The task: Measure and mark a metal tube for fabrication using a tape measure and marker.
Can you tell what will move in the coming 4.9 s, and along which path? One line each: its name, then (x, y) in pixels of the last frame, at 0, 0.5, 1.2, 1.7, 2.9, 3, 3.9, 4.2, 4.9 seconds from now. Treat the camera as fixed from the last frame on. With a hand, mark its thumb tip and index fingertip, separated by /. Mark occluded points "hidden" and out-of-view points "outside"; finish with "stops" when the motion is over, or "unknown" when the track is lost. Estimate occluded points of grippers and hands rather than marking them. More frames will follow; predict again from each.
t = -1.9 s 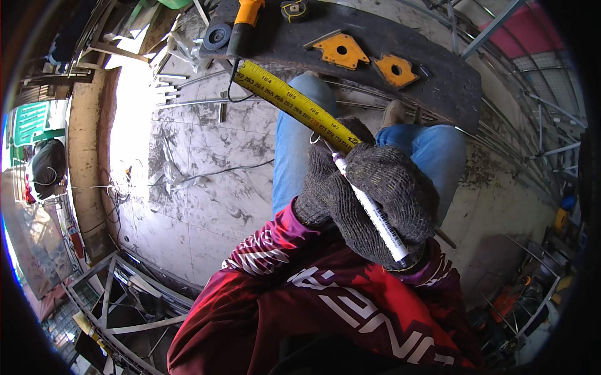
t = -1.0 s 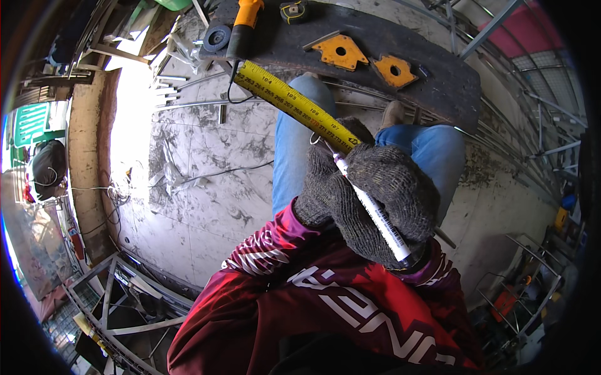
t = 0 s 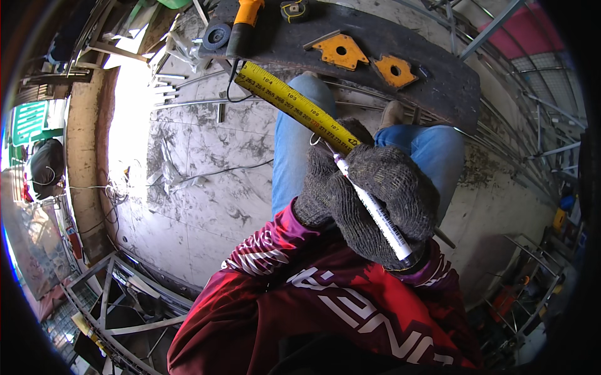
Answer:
shiny steel tube: (327, 147) (328, 146) (329, 146) (329, 146) (372, 174) (372, 175) (451, 92) outside hidden
yellow measuring tape strip: (330, 128) (331, 127) (332, 127) (333, 127) (340, 127) (339, 128) (510, 84) (513, 82) (524, 89)
white marker pen: (375, 212) (375, 209) (377, 209) (379, 207) (454, 192) (442, 178) (505, 181) (506, 179) (509, 184)
left hand: (346, 172)/(350, 134) (344, 174)/(351, 132) (346, 169)/(349, 130) (343, 169)/(352, 136) (367, 140)/(368, 141) (368, 141)/(367, 139) unknown
right hand: (333, 193)/(354, 173) (337, 201)/(358, 181) (335, 192)/(352, 170) (339, 193)/(356, 172) (419, 167)/(424, 157) (424, 161)/(430, 147) (493, 150)/(487, 159) (492, 151)/(488, 153) (501, 155)/(500, 159)

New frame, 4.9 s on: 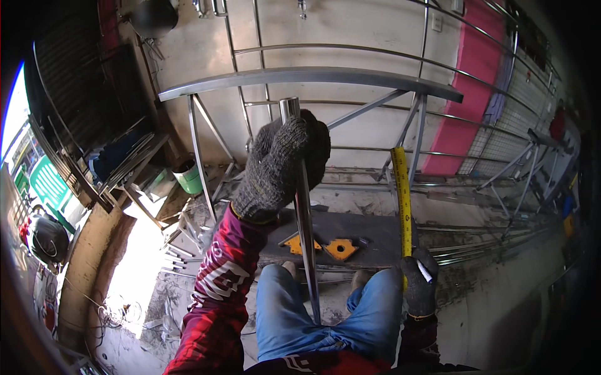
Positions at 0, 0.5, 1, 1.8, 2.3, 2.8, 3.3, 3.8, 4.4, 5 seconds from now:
shiny steel tube: (304, 216) (347, 216) (348, 219) (346, 228) (342, 226) (333, 213) (330, 224) (349, 256) (380, 220) (379, 193)
yellow measuring tape strip: (405, 214) (443, 167) (318, 135) (361, 138) (353, 136) (340, 137) (331, 119) (358, 181) (375, 229) (376, 201)
white marker pen: (424, 271) (480, 239) (452, 161) (446, 144) (396, 101) (394, 121) (385, 103) (408, 174) (419, 235) (421, 208)
left hand: (309, 124)/(313, 151) (350, 158)/(364, 182) (344, 144)/(374, 160) (319, 111)/(374, 168) (320, 109)/(378, 144) (322, 120)/(358, 150) (342, 126)/(347, 136) (379, 173)/(390, 162) (381, 237)/(381, 236) (378, 208)/(380, 205)
right hand: (406, 260)/(408, 263) (460, 227)/(461, 225) (419, 148)/(419, 128) (404, 137)/(400, 112) (375, 131)/(351, 77) (360, 138)/(347, 106) (366, 131)/(343, 106) (432, 119)/(415, 94) (394, 238)/(394, 217) (391, 208)/(391, 191)

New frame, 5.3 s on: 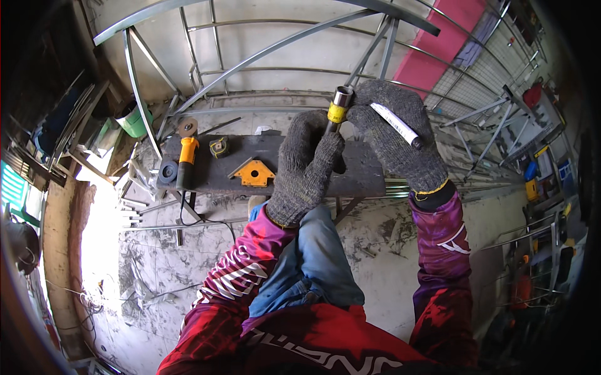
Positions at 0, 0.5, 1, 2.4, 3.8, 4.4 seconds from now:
shiny steel tube: (334, 126) (340, 103) (336, 109) (333, 113) stops
yellow measuring tape strip: (336, 113) (337, 111) (334, 116) (329, 124) stops
white marker pen: (393, 123) (397, 127) (398, 131) (400, 134) (402, 142) (405, 140)
left hand: (338, 135)/(334, 127) (341, 118)/(343, 109) (340, 124)/(341, 109) (347, 130)/(338, 113) (351, 123)/(339, 111) (353, 126)/(340, 110)
right hand: (358, 117)/(358, 99) (361, 118)/(361, 100) (359, 129)/(352, 104) stops

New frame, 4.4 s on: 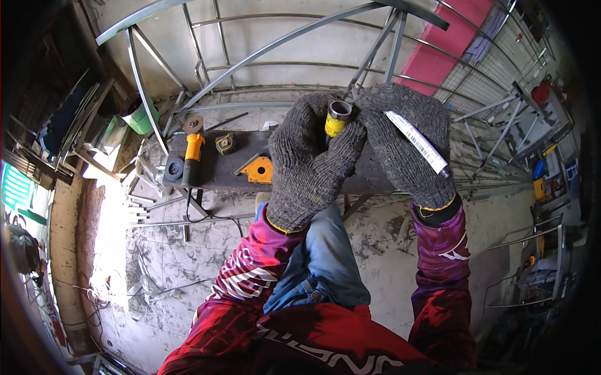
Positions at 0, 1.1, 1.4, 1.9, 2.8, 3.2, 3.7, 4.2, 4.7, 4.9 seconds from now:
shiny steel tube: (339, 113) (322, 112) (314, 110) (310, 110) (316, 112) (346, 120) (362, 131) (359, 131) stops
yellow measuring tape strip: (334, 126) (363, 114) (359, 109) (359, 110) (365, 111) (380, 118) (396, 124) stops
white marker pen: (415, 141) (447, 135) (477, 161) (445, 144) (421, 217) (417, 226) (395, 236) (392, 229) (395, 229) (397, 228)
left hand: (360, 125)/(346, 108) (349, 123)/(340, 117) (339, 117)/(330, 115) (333, 117)/(326, 113) (341, 118)/(331, 114) (367, 128)/(354, 118) (379, 141)/(366, 127) stops
right hand: (369, 131)/(364, 105) (401, 117)/(405, 82) (444, 133)/(445, 113) (407, 116)/(424, 87) (393, 212)/(411, 180) (382, 198)/(405, 186) (351, 211)/(383, 188) (349, 201)/(378, 184) stops

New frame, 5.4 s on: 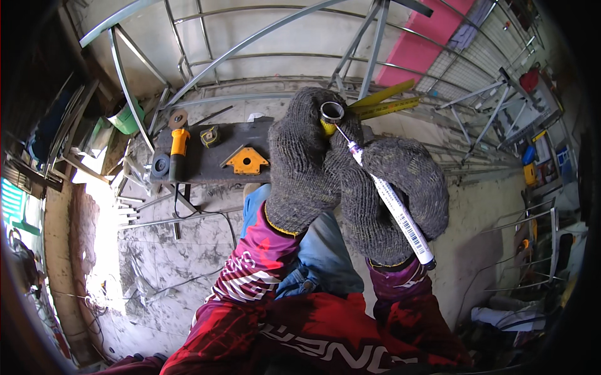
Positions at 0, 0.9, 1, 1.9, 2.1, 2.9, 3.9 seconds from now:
shiny steel tube: (332, 113) (319, 115) (318, 115) (291, 115) (290, 114) (294, 114) (416, 171)
yellow measuring tape strip: (371, 106) (367, 108) (366, 108) (357, 117) (355, 116) (361, 119) (408, 179)
white marker pen: (392, 202) (393, 192) (393, 191) (376, 193) (372, 193) (363, 208) (467, 84)
left hand: (355, 124)/(337, 107) (347, 122)/(332, 107) (345, 122)/(330, 109) (322, 119)/(311, 109) (320, 119)/(310, 108) (326, 121)/(317, 111) (419, 184)/(412, 168)
right hand: (340, 178)/(365, 159) (348, 171)/(367, 150) (345, 167)/(362, 146) (325, 177)/(352, 149) (319, 174)/(346, 144) (311, 186)/(330, 161) (455, 111)/(442, 93)

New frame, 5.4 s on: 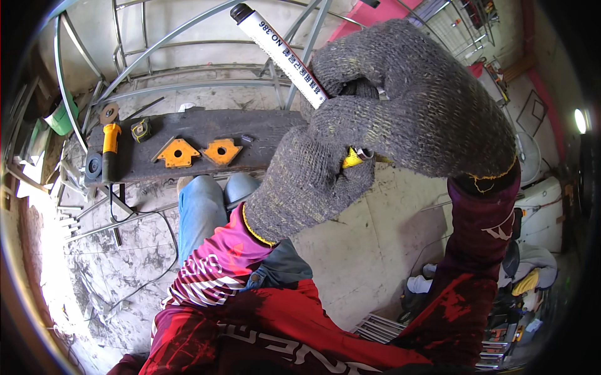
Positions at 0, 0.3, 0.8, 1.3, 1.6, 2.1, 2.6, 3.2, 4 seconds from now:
shiny steel tube: (363, 154) (363, 151) (360, 154) (357, 151) (356, 151) (325, 143) (260, 196) (250, 188) (230, 146)
yellow measuring tape strip: (351, 158) (350, 157) (349, 158) (347, 159) (344, 160) (359, 146) (324, 191) (307, 189) (302, 150)
white marker pen: (286, 62) (288, 53) (278, 64) (274, 52) (283, 43) (354, 32) (371, 116) (363, 130) (351, 218)
left hand: (368, 164)/(364, 140) (362, 168)/(353, 151) (368, 166)/(365, 134) (360, 166)/(358, 141) (356, 166)/(353, 149) (340, 159)/(326, 146) (294, 193)/(283, 178) (289, 184)/(272, 164) (274, 153)/(256, 137)
right hand: (338, 123)/(325, 91) (334, 126)/(324, 93) (330, 124)/(317, 86) (323, 115)/(309, 84) (326, 104)/(314, 77) (345, 74)/(334, 53) (337, 141)/(334, 97) (386, 152)/(364, 104) (314, 233)/(318, 195)

